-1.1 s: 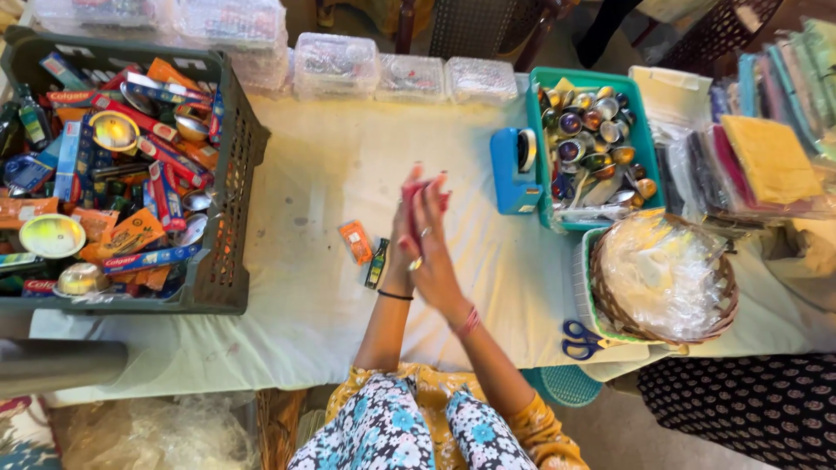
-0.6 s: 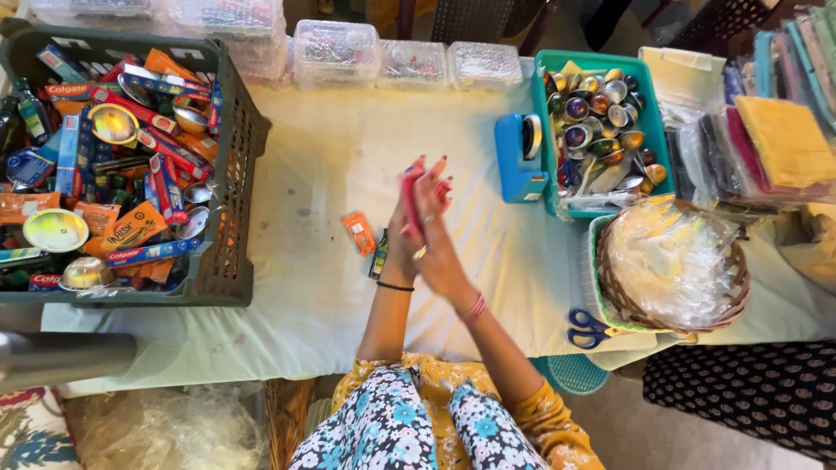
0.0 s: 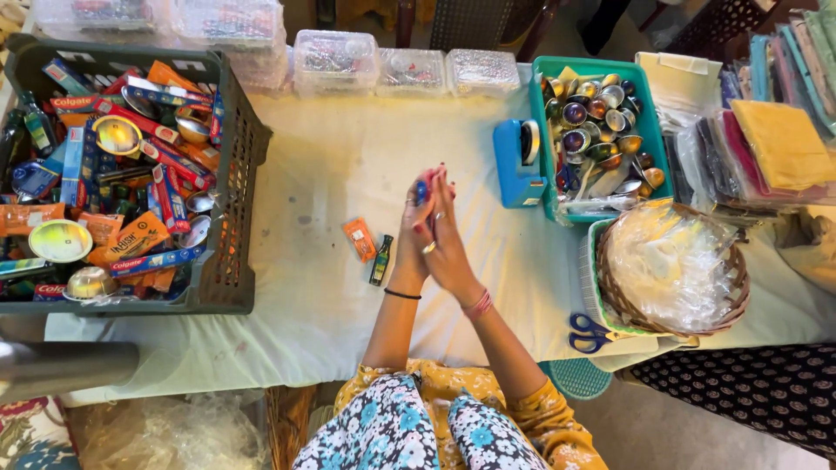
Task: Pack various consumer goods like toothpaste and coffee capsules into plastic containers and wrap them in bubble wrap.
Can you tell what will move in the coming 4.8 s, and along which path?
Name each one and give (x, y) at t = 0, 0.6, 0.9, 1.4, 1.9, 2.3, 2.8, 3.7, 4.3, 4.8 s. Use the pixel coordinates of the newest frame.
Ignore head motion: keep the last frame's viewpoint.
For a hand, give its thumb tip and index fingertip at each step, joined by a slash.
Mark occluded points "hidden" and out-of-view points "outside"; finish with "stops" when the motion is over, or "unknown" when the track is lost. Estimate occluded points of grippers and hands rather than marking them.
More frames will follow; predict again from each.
red patterned cloth: (428, 209) (401, 232) (415, 199) (419, 212) (410, 216) (417, 204) (409, 212) (422, 219) (444, 198) (426, 205)
small blue and red toothpaste box: (421, 196) (394, 201) hidden hidden hidden hidden (402, 198) (411, 203) (427, 211) (437, 189)
left hand: (422, 193)/(423, 172) (388, 190)/(401, 170) (399, 192)/(405, 174) (407, 191)/(415, 175) (400, 188)/(402, 187) (398, 188)/(423, 178) (387, 189)/(401, 177) (393, 188)/(402, 167) (403, 201)/(409, 188) (389, 188)/(423, 178)
right hand: (414, 228)/(432, 182) (397, 257)/(405, 212) (410, 227)/(418, 185) (411, 235)/(422, 195) (402, 235)/(416, 194) (404, 227)/(420, 183) (416, 230)/(414, 198) (413, 230)/(423, 188) (457, 187)/(455, 176) (411, 234)/(403, 223)

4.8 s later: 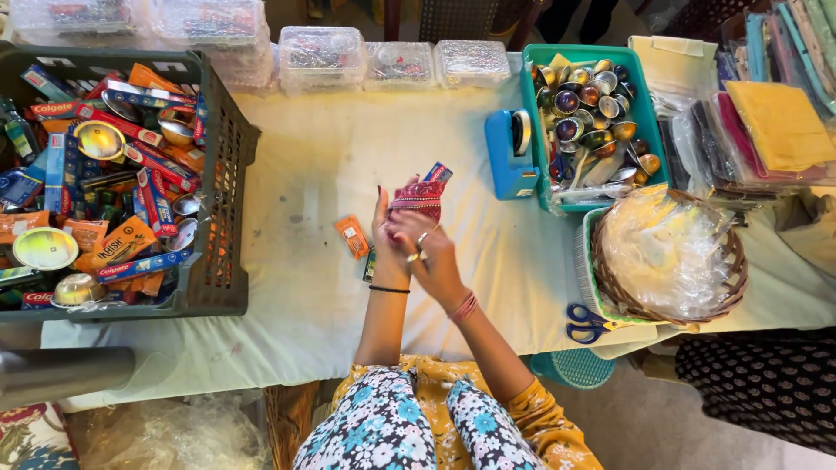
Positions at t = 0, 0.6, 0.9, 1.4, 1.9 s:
red patterned cloth: (418, 202) (436, 231) (434, 264) (431, 268) (437, 262)
small blue and red toothpaste box: (428, 185) (421, 202) (412, 229) (402, 248) (402, 248)
small dark green bottle: (370, 264) (370, 264) (370, 264) (368, 241) (372, 242)
left hand: (382, 186)/(416, 174) (406, 202)/(410, 186) (400, 222)/(401, 215) (386, 247)/(371, 234) (381, 240)/(368, 233)
right hand: (404, 232)/(396, 222) (444, 233)/(439, 224) (461, 263)/(457, 255) (462, 267)/(458, 260) (460, 255)/(459, 245)

